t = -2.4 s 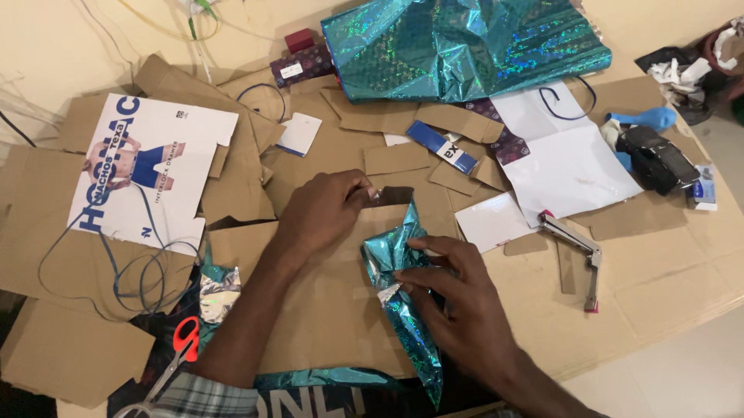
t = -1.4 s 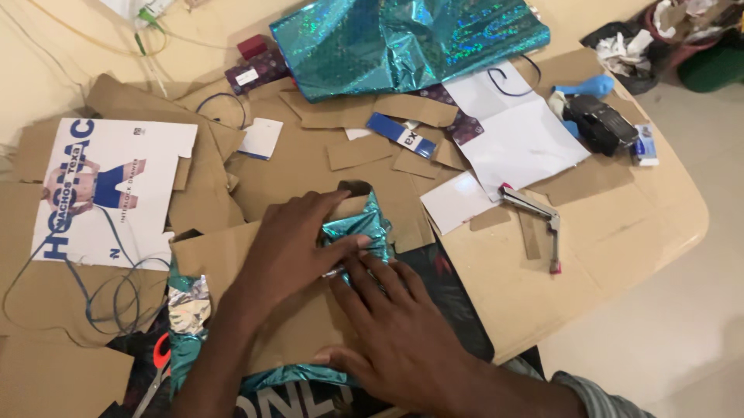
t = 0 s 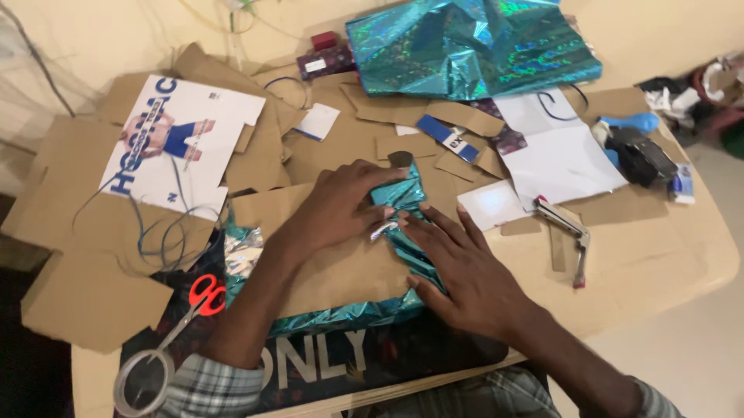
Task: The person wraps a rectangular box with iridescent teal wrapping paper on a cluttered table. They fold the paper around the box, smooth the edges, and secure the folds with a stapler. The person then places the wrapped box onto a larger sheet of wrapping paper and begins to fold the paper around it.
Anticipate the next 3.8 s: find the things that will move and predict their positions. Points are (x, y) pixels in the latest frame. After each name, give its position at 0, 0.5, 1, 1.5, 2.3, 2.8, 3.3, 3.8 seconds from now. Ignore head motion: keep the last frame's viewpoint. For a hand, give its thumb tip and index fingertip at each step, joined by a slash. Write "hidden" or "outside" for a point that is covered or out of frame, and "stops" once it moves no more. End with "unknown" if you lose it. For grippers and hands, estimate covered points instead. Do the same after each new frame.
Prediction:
metal stapler with pink tips: (572, 232) (572, 232) (566, 226) (561, 229) (438, 203) (440, 198) (464, 249) (450, 264)
left hand: (391, 215)/(406, 171) (389, 226)/(388, 200) (384, 224)/(392, 202) (390, 226)/(392, 205) (396, 211)/(392, 202) (384, 191)/(385, 173) (383, 198)/(382, 167) (380, 204)/(382, 177)
right hand: (411, 279)/(403, 224) (399, 271)/(399, 214) (553, 222)/(561, 195) (542, 218)/(537, 189) (435, 222)/(405, 207) (437, 212)/(418, 190) (478, 266)/(449, 249) (482, 275)/(437, 265)

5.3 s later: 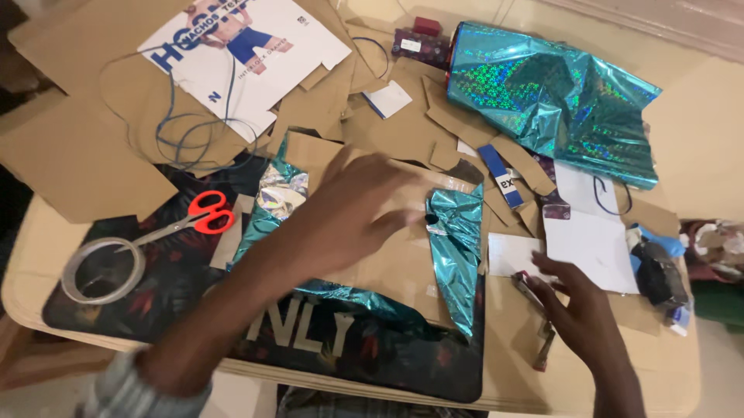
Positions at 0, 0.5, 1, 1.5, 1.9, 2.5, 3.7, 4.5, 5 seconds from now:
cardboard box wrapped in teal foil: (366, 230) (357, 240) (393, 250) (417, 231) (386, 238) (379, 219) stops
teal holographic foil sheet with silver back: (552, 99) (552, 99) (552, 99) (552, 99) (552, 99) (552, 99) (589, 60) (603, 93) (614, 119)
bundle of blue and red foil sheets: hidden hidden hidden hidden hidden hidden (529, 9) (549, 13) (568, 16)
left hand: (409, 219)/(414, 183) (247, 262)/(229, 233) (259, 245)/(247, 225) (245, 210)/(261, 183) (267, 237)/(250, 204) (256, 265)/(217, 230) (305, 275)/(282, 239) (379, 233)/(369, 180) (524, 50)/outside
right hand: (534, 284)/(537, 260) (478, 191)/(453, 185) (510, 233)/(504, 215) (479, 344)/(528, 324) (496, 235)/(504, 210) (493, 120)/(492, 114) outside unknown

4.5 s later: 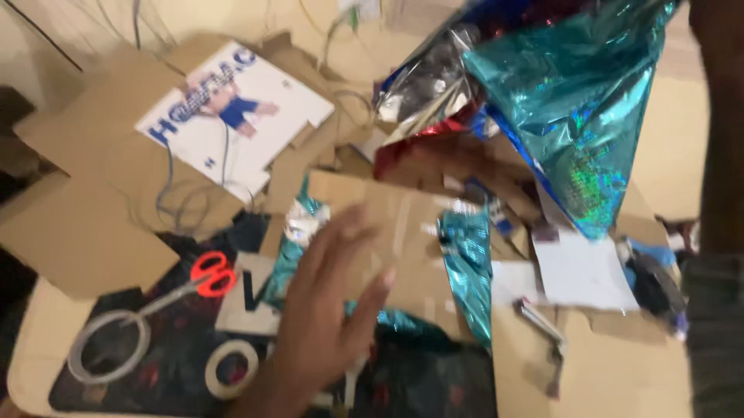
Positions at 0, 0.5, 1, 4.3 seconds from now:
teal holographic foil sheet with silver back: (565, 130) (582, 154) (543, 115) (354, 92)
bundle of blue and red foil sheets: (505, 76) (522, 80) (500, 151) (578, 150)
left hand: (385, 276)/(372, 230) (488, 110)/(477, 56) (455, 119)/(452, 116) outside

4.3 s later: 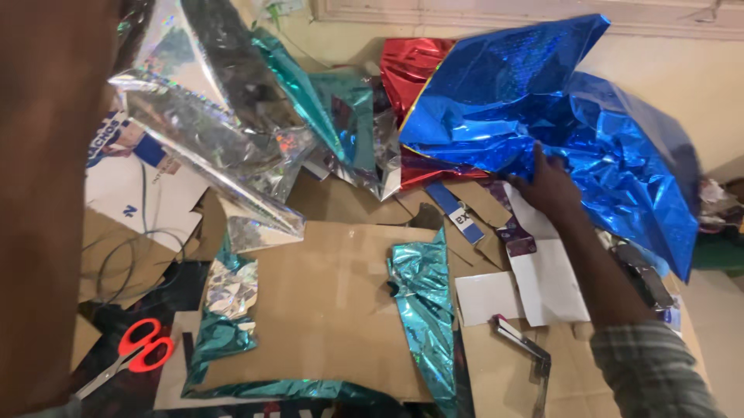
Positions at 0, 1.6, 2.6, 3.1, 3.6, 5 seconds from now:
teal holographic foil sheet with silver back: (250, 122) (305, 131) (301, 138) (260, 134) (293, 65) (340, 319)
bundle of blue and red foil sheets: (552, 128) (619, 28) (527, 112) stops
left hand: outside (242, 42)/(246, 16) (279, 58)/(264, 10) (223, 39)/outside outside outside
right hand: (508, 177)/(539, 141) (536, 52)/(540, 11) (431, 153)/(429, 127) (351, 162)/(360, 125) (599, 1)/outside outside

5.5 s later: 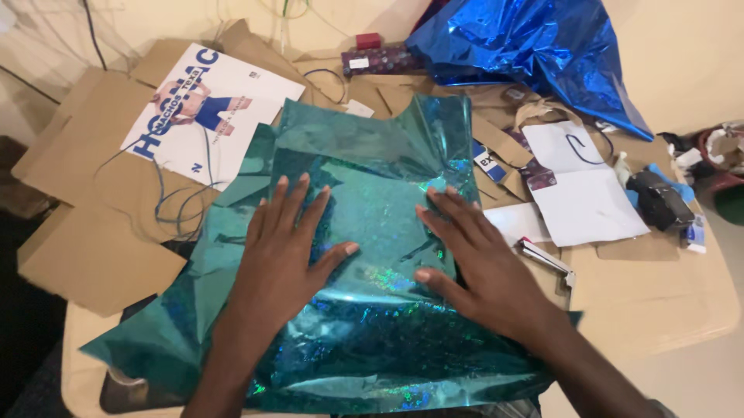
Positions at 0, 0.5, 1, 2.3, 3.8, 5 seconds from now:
teal holographic foil sheet with silver back: (360, 255) (370, 240) (377, 238) (397, 246) (406, 137) (378, 279)
left hand: (349, 251)/(319, 196) (347, 246)/(321, 196) (318, 236)/(270, 198) (327, 250)/(285, 208) (236, 146)/(267, 99) (197, 292)/(223, 260)
right hand: (422, 276)/(428, 213) (441, 263)/(462, 203) (464, 251)/(480, 208) (520, 244)/(522, 209) (540, 109)/(502, 98) (589, 233)/(538, 236)

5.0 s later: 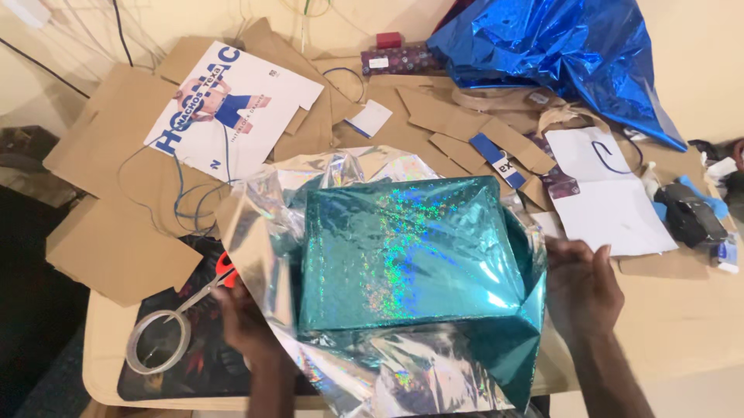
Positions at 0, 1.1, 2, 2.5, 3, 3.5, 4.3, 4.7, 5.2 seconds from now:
teal holographic foil sheet with silver back: (389, 284) (396, 290) (392, 279) (376, 282) (371, 276) (410, 277) (422, 270) (428, 267) (418, 255)
left hand: (212, 293)/(236, 262) (206, 234)/(179, 207) outside/(492, 399) outside/(604, 384) (561, 416)/(552, 355) outside/(585, 341) (314, 184)/(304, 157) (306, 169)/(294, 164) (299, 149)/(290, 146)
right hand: (610, 242)/(556, 244) (565, 198)/(568, 187) (616, 259)/(614, 242) (546, 317)/(540, 281) (614, 318)/(605, 287) (619, 282)/(628, 256) (479, 161)/(475, 120) (486, 154)/(485, 136) (499, 126)/(501, 120)

